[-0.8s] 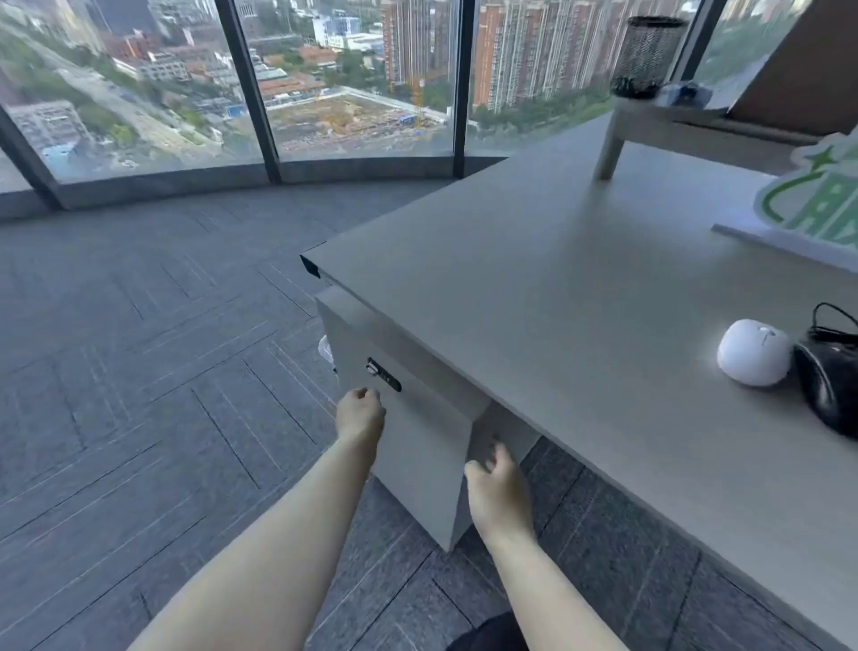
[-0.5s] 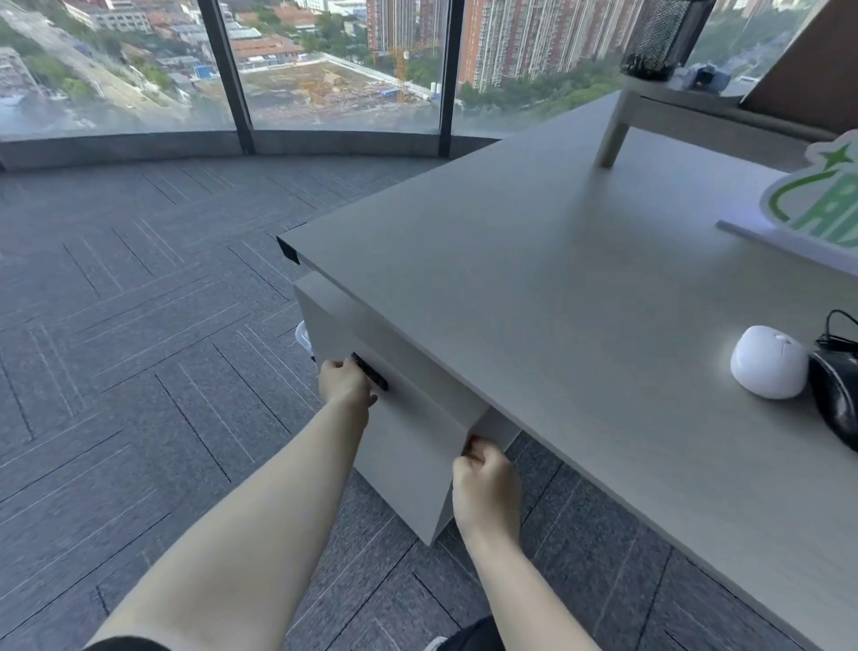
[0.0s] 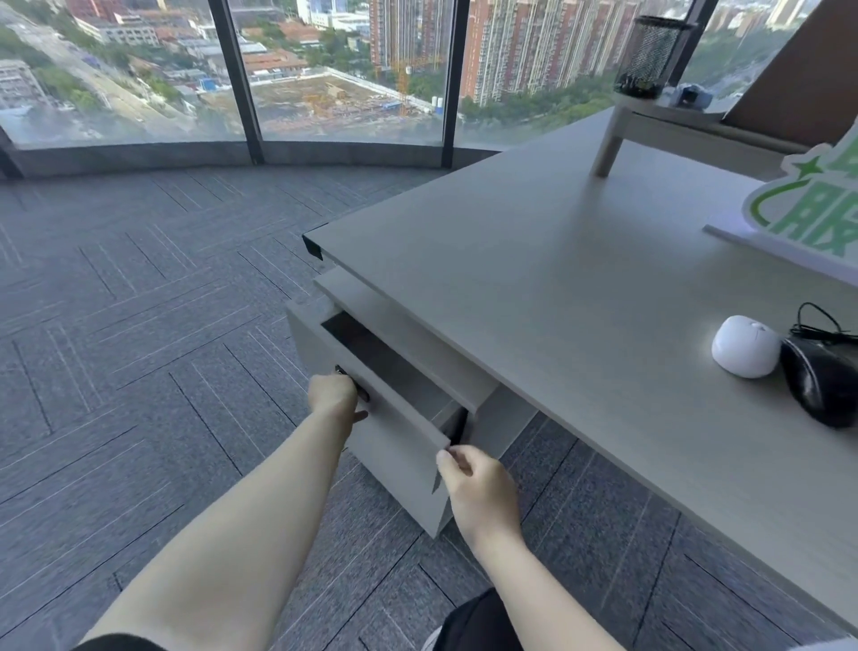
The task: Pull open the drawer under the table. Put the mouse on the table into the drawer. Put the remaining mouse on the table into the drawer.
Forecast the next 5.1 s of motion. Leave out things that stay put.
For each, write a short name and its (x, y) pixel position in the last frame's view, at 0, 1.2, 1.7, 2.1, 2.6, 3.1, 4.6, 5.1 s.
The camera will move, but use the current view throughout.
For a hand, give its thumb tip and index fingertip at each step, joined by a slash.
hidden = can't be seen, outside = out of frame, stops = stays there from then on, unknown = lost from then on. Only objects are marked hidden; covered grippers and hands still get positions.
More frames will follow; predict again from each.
gray cabinet drawer: (381, 380) (328, 440) stops
white wireless mouse: (745, 346) (745, 346) (768, 344) (725, 312) (352, 304) (274, 421) hidden hidden
black wired mouse: (819, 380) (819, 380) (804, 370) (841, 352) (580, 254) (351, 406) hidden (366, 440)
left hand: (355, 396)/(360, 384) (350, 366)/(361, 355) (775, 369)/(768, 316) (750, 337)/(733, 292) (378, 321)/(352, 279) (287, 428)/(264, 411) outside outside
right hand: (443, 451)/(437, 474) (529, 434)/(508, 419) (810, 384)/(838, 340) (857, 373)/outside (583, 289)/(598, 215) (354, 420)/(350, 391) outside outside

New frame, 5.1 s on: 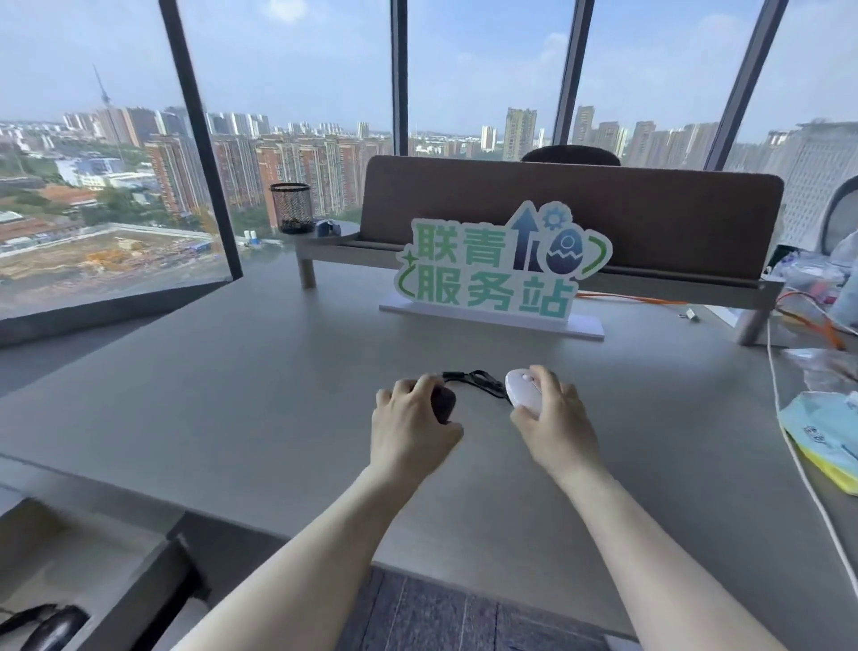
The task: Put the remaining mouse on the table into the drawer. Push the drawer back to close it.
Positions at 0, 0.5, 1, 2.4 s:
gray cabinet drawer: (80, 588) (80, 588) (80, 588) outside
black wired mouse: (438, 401) outside outside outside
flat white wireless mouse: (524, 392) (122, 421) outside outside
left hand: (452, 424)/(443, 385) outside outside outside
right hand: (522, 412)/(529, 375) (100, 446)/(123, 389) outside outside

